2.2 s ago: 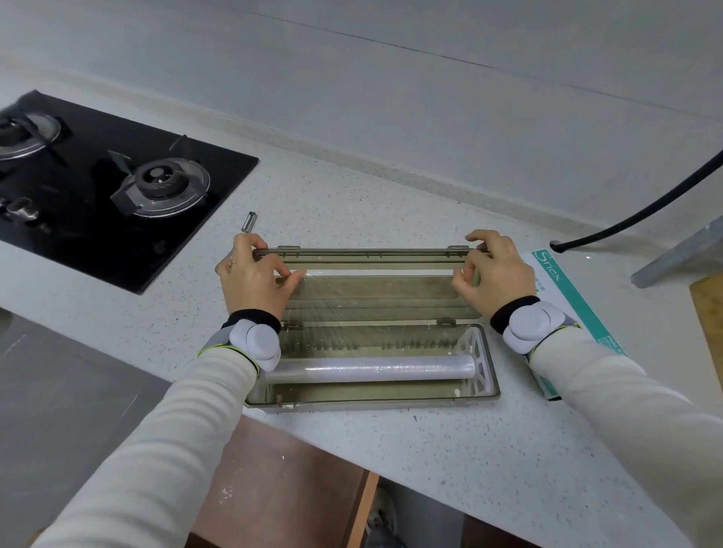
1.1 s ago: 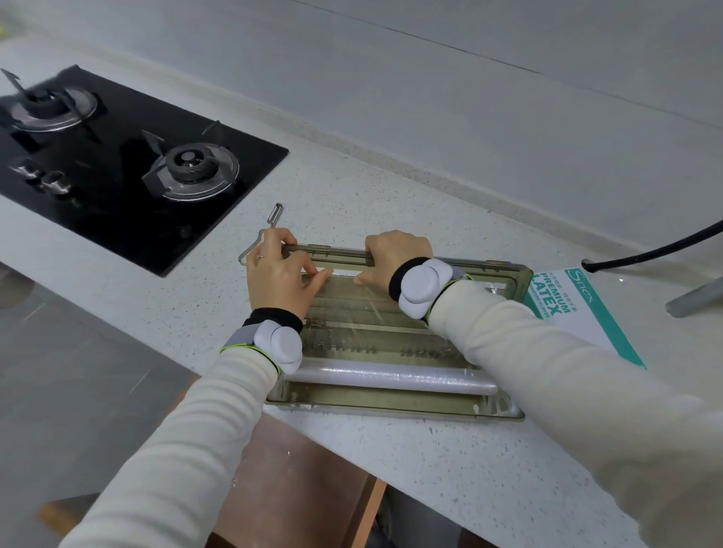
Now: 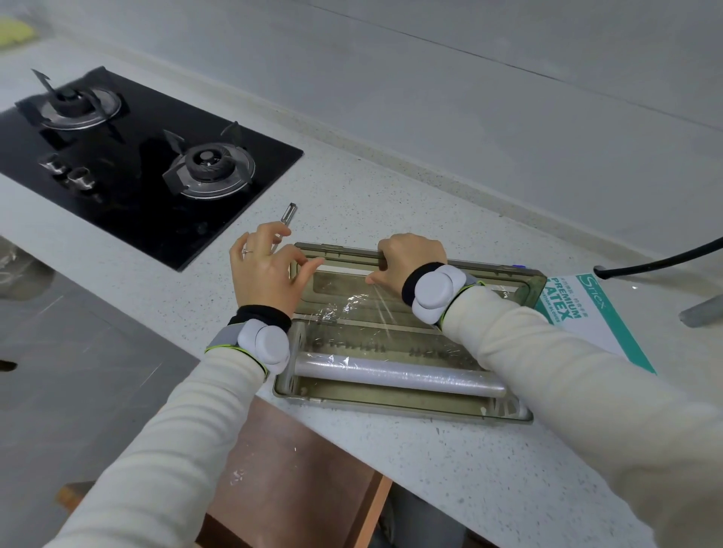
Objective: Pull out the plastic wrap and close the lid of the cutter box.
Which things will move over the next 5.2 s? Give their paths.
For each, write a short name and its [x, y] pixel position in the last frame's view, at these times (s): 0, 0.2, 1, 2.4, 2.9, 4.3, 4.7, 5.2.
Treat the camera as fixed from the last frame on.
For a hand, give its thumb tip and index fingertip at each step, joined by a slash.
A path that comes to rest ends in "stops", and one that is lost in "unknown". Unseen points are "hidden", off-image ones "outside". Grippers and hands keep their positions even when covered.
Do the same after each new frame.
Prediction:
translucent olive cutter box with hinged lid: [407, 331] [408, 332] [407, 333] [410, 340] [405, 347] [405, 351] [404, 356] [404, 375]
clear plastic wrap: [395, 313] [396, 314] [395, 317] [416, 322] [411, 318] [409, 321] [406, 323] [395, 330]
left hand: [319, 257]/[300, 269] [301, 250]/[293, 254] [324, 306]/[328, 277] [362, 318]/[350, 279] [356, 345]/[339, 312] [357, 350]/[335, 310] [356, 338]/[331, 319] [317, 323]/[350, 347]
right hand: [366, 272]/[387, 264] [366, 272]/[388, 264] [368, 271]/[387, 263] [382, 228]/[382, 266] [369, 283]/[381, 282] [369, 283]/[365, 286] [365, 283]/[363, 287] [358, 303]/[362, 303]

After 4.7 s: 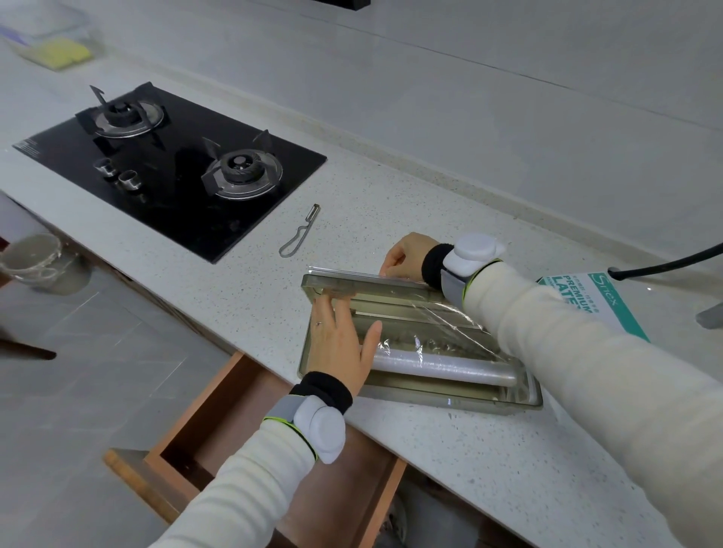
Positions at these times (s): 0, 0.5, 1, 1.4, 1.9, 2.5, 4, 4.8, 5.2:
translucent olive cutter box with hinged lid: [418, 339] [418, 349] [413, 359] stops
clear plastic wrap: [420, 311] [411, 315] [401, 327] [396, 344] [395, 350] [389, 353] [400, 359] [404, 359] [413, 361]
left hand: [375, 320]/[352, 304] [340, 303]/[369, 325] [343, 343]/[362, 372] [342, 369]/[362, 393] [337, 374]/[361, 409] [358, 337]/[351, 321] [359, 330]/[357, 334] stops
right hand: [383, 272]/[381, 277] [377, 289]/[380, 290] [371, 308]/[376, 306] [368, 323]/[373, 320] [368, 331]/[374, 329] [367, 333]/[372, 331] [409, 353]/[416, 347] [419, 345]/[427, 338] [446, 352]/[449, 349]

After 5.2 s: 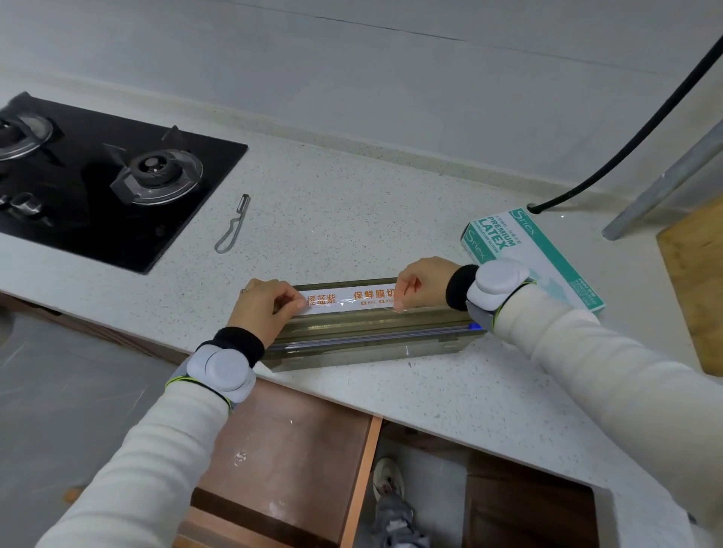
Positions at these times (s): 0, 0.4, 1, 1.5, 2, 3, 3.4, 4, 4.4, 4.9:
clear plastic wrap: [361, 320] [369, 317] [378, 318] [374, 317] [373, 317] [382, 316] stops
left hand: [304, 300]/[302, 306] [342, 288]/[331, 279] [393, 292]/[387, 295] stops
right hand: [390, 304]/[393, 302] [397, 297]/[398, 298] [398, 288]/[398, 296] [403, 301]/[393, 304] [412, 289]/[398, 293] [437, 280]/[430, 288] [422, 298]/[429, 295] [426, 303]/[434, 298] [445, 270]/[439, 279] [449, 280]/[448, 285]

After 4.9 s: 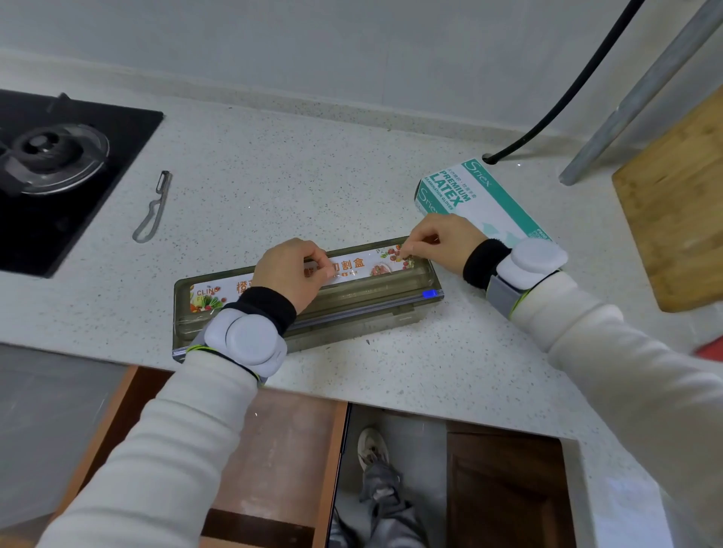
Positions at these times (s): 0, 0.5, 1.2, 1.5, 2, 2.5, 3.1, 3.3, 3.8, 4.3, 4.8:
clear plastic wrap: [328, 292] [329, 292] [329, 287] [327, 285] [295, 295] stops
left hand: [332, 265]/[329, 271] [332, 261]/[330, 268] [336, 254]/[331, 258] [333, 254]/[326, 247] [397, 322]/[364, 220] [401, 322]/[376, 218] [406, 316]/[373, 212] [405, 314]/[374, 210] [402, 311]/[374, 213] [406, 317]/[371, 209] [325, 327]/[266, 215]
right hand: [398, 246]/[398, 252] [398, 246]/[402, 247] [399, 241]/[405, 241] [405, 236]/[405, 229] [403, 323]/[389, 218] [404, 326]/[388, 223] [403, 322]/[385, 226] [403, 320]/[386, 228] [399, 317]/[386, 231] [405, 324]/[384, 232] [340, 327]/[324, 210]

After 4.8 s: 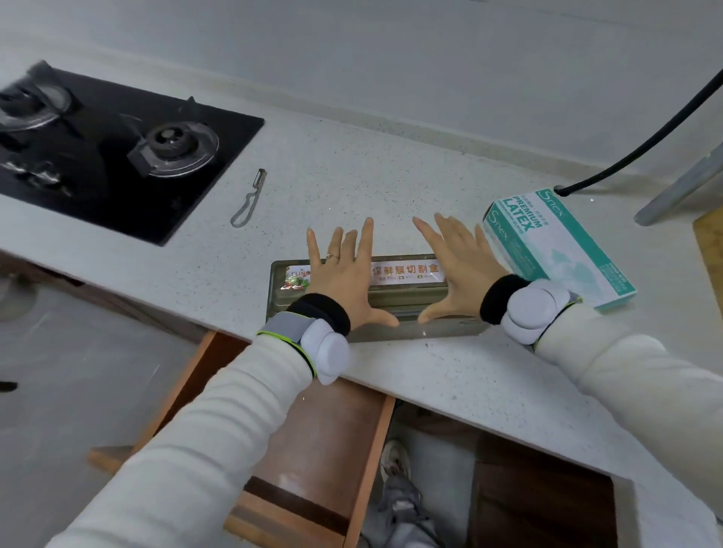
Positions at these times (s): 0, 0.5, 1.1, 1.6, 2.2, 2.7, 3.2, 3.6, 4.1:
translucent olive cutter box with hinged lid: [384, 296] [391, 297] [388, 295] [388, 296] [389, 295] [388, 293] [387, 281] stops
clear plastic wrap: [390, 289] [390, 289] [390, 289] [390, 289] [390, 289] [390, 289] [390, 289] [390, 289] [340, 263]
left hand: [401, 320]/[366, 214] [316, 337]/[285, 240] [309, 337]/[280, 239] [311, 335]/[279, 239] [309, 334]/[280, 244] [310, 333]/[277, 234] [320, 273]/[288, 222] [326, 259]/[306, 231] [331, 251]/[317, 249]
right hand: [414, 323]/[416, 217] [329, 345]/[313, 246] [313, 341]/[296, 246] [313, 337]/[296, 245] [316, 332]/[302, 247] [315, 331]/[298, 241] [324, 290]/[341, 203] [340, 267]/[354, 198] [346, 239]/[357, 202]

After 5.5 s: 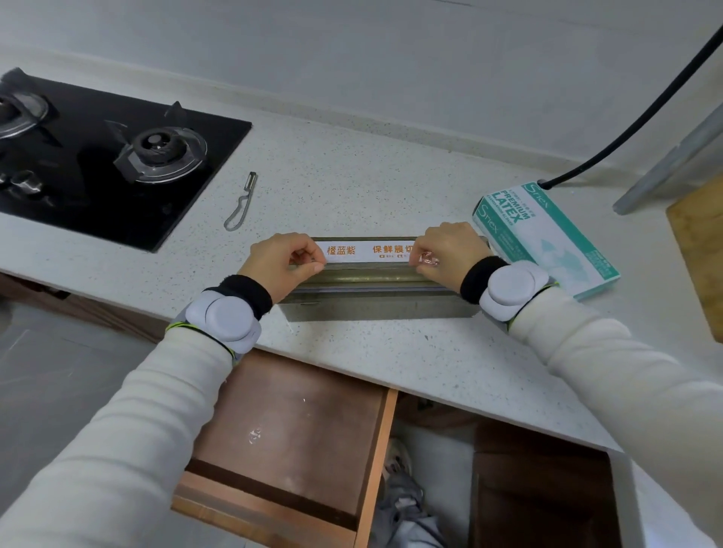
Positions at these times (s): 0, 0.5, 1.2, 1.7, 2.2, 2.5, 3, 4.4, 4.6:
clear plastic wrap: [371, 271] [392, 280] [389, 301] [393, 305] [391, 304] [389, 306] [387, 307] [384, 295] [384, 295]
left hand: [320, 264]/[323, 264] [323, 278]/[325, 280] [310, 322]/[301, 324] [322, 300]/[314, 321] [304, 299]/[301, 305] [290, 309]/[296, 320] [291, 309]/[294, 316] [348, 296]/[336, 253] [321, 283]/[281, 252]
right hand: [414, 257]/[411, 259] [479, 268]/[473, 274] [470, 298]/[477, 299] [486, 290]/[497, 307] [481, 292]/[488, 320] [482, 293]/[485, 310] [483, 297]/[493, 318] [445, 278]/[436, 250] [447, 270]/[449, 246]

